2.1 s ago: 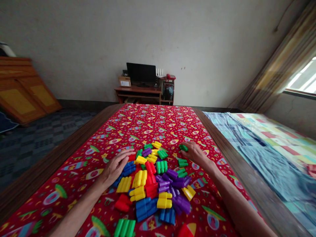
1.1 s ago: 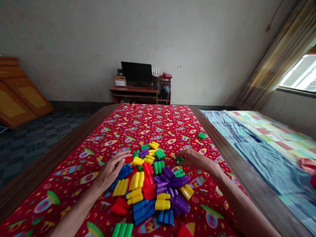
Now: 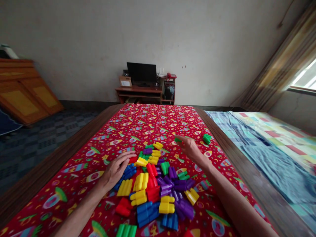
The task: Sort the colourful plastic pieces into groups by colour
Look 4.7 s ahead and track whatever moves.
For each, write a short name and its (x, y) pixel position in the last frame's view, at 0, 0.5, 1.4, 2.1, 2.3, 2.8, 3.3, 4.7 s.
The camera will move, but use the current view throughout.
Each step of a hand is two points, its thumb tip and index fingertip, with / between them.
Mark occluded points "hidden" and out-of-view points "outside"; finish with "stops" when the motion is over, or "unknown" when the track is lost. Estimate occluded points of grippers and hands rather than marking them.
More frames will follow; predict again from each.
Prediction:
green plastic block: (178, 140) (205, 135) (207, 137) hidden hidden hidden hidden hidden
green plastic block: (149, 147) (149, 147) (149, 145) (199, 138) (194, 138) stops
green plastic block: (165, 168) (165, 168) (165, 168) (165, 168) (165, 168) (165, 168) (175, 149) (201, 135)
right hand: (180, 143)/(174, 138) (203, 132)/(200, 131) (149, 150)/(148, 148) (201, 133)/(198, 131) (200, 130)/(195, 128) (164, 157)/(157, 154) (175, 149)/(173, 149) (151, 162)/(152, 160)

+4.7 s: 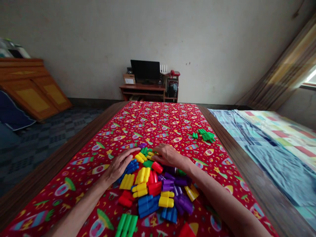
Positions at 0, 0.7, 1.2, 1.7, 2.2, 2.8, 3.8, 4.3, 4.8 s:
green plastic block: hidden (159, 150) (201, 132) (204, 132) hidden hidden hidden hidden hidden
green plastic block: (182, 172) (182, 172) (182, 172) (182, 172) (182, 172) (182, 172) (208, 132) hidden hidden
yellow plastic block: (152, 156) (160, 159) (170, 162) stops
left hand: (133, 157)/(139, 151) (136, 159)/(137, 162) stops
right hand: (152, 158)/(153, 156) (159, 152)/(153, 148) (202, 131)/(200, 132) (194, 138)/(186, 135) (206, 130)/(203, 129) (191, 140)/(187, 140) (210, 131)/(208, 132) (193, 133)/(190, 134) (146, 155)/(141, 156)

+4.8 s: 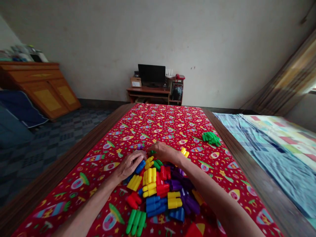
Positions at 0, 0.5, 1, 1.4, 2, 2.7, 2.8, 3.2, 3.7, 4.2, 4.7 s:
green plastic block: (152, 152) (207, 137) (210, 138) hidden hidden hidden hidden hidden hidden hidden hidden
yellow plastic block: (185, 152) (185, 152) (185, 152) (185, 149) (186, 139) (186, 139) (186, 139) (186, 139) (186, 139) (186, 139) hidden
yellow plastic block: (176, 154) (176, 154) (176, 154) (176, 154) (175, 156) (189, 137) (190, 137) (191, 136) (191, 136) (191, 136) hidden
yellow plastic block: (181, 160) (181, 160) (181, 160) (181, 160) (181, 160) (181, 160) (181, 160) (181, 160) (190, 138) (189, 140) hidden
yellow plastic block: (150, 176) (150, 176) (150, 176) (150, 176) (150, 176) (150, 176) (150, 176) (150, 176) (150, 176) (150, 176) (148, 183)
purple plastic block: (140, 146) (140, 146) (140, 146) (140, 146) (140, 146) (140, 146) (140, 146) (140, 146) (140, 146) (140, 145) (158, 152)
left hand: (143, 157)/(145, 161) (143, 156)/(145, 160) (141, 156)/(145, 160) (142, 155)/(145, 159) (142, 156)/(146, 159) (142, 156)/(146, 159) (142, 156)/(146, 159) (143, 157)/(146, 160) (142, 156)/(146, 160) (136, 151)/(138, 145) (153, 158)/(157, 155)
right hand: (153, 155)/(149, 156) (207, 143)/(202, 137) (193, 149)/(186, 144) (184, 152)/(180, 145) (172, 157)/(169, 157) (194, 140)/(191, 141) (193, 140)/(189, 139) (188, 158)/(180, 155) (192, 142)/(190, 138) (180, 160)/(177, 160) (164, 162)/(159, 157)

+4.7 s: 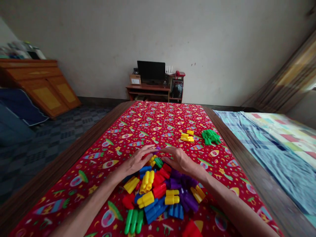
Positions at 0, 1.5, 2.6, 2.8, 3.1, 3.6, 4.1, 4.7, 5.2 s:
yellow plastic block: (153, 160) (190, 133) (190, 133) (190, 133) hidden hidden hidden hidden hidden
yellow plastic block: (147, 181) hidden hidden hidden (139, 189) stops
red plastic block: (165, 171) (166, 170) (191, 151) (193, 154) (193, 154) (193, 154) (193, 154) hidden hidden
red plastic block: (159, 190) (159, 190) (159, 188) (160, 187) (162, 162) (184, 156) hidden hidden hidden
left hand: (152, 156)/(156, 153) (161, 170)/(167, 170) (158, 186)/(166, 179) (158, 183)/(165, 179) (160, 162)/(159, 156) (155, 168)/(159, 162) (145, 170)/(149, 161) (147, 150)/(149, 143) (149, 154)/(149, 145)
right hand: (163, 160)/(158, 155) (195, 134)/(191, 134) (192, 149)/(194, 153) (194, 146)/(196, 149) (165, 165)/(160, 156) (185, 149)/(185, 152) (168, 164)/(166, 169) (175, 151)/(168, 146) (181, 149)/(178, 152)

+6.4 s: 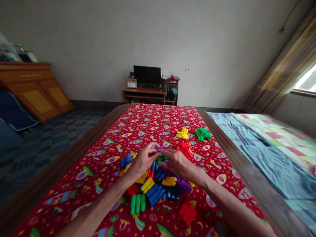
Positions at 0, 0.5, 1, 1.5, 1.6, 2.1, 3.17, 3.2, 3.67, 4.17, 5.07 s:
green plastic block: (162, 159) (179, 143) (179, 145) (187, 132) (198, 131) (202, 133) hidden hidden hidden hidden hidden
red plastic block: hidden (149, 164) (148, 157) (154, 158) (154, 158) (153, 158) (160, 160) (161, 159) (181, 153) hidden hidden
red plastic block: (150, 174) (150, 174) (150, 174) (150, 174) (150, 174) (150, 174) (150, 174) (150, 174) (151, 175) (159, 165) (173, 147)
blue plastic block: (155, 167) (155, 167) (155, 167) (155, 167) (155, 167) (155, 167) (155, 167) (155, 167) (155, 167) (154, 161) (165, 146)
left hand: (161, 153)/(160, 148) (148, 168)/(152, 159) (150, 156)/(153, 153) (153, 158)/(157, 153) (152, 158)/(156, 153) (151, 157)/(156, 153) (160, 156)/(159, 147) (161, 157)/(160, 147) (158, 161)/(162, 157) (155, 166)/(160, 154) (159, 153)/(161, 145)
right hand: (163, 162)/(161, 157) (181, 145)/(178, 143) (180, 143)/(178, 141) (186, 137)/(184, 131) (196, 134)/(194, 128) (210, 141)/(209, 132) (158, 162)/(155, 153) (157, 162)/(154, 155) (182, 148)/(176, 142) unknown

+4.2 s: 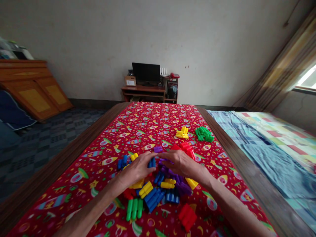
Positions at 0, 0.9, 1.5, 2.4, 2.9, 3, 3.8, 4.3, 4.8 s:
yellow plastic block: (168, 184) (168, 184) (168, 184) (168, 184) (163, 188) (162, 188) hidden hidden hidden
red plastic block: (157, 166) (172, 148) (175, 150) hidden hidden hidden hidden hidden hidden
blue plastic block: (152, 163) (163, 147) (149, 153) (151, 157) hidden hidden hidden hidden hidden
bunch of purple plastic blocks: (169, 170) (169, 170) (169, 170) (169, 170) (161, 168) (155, 167) (150, 156) stops
purple plastic block: hidden hidden hidden hidden hidden hidden hidden (172, 159) (209, 150)
left hand: (153, 167)/(158, 155) (157, 154)/(159, 146) (153, 150)/(153, 152) (154, 155)/(155, 150) (164, 165)/(165, 157) (159, 163)/(159, 155) (156, 192)/(159, 177) (146, 175)/(147, 174) (147, 179)/(149, 177)

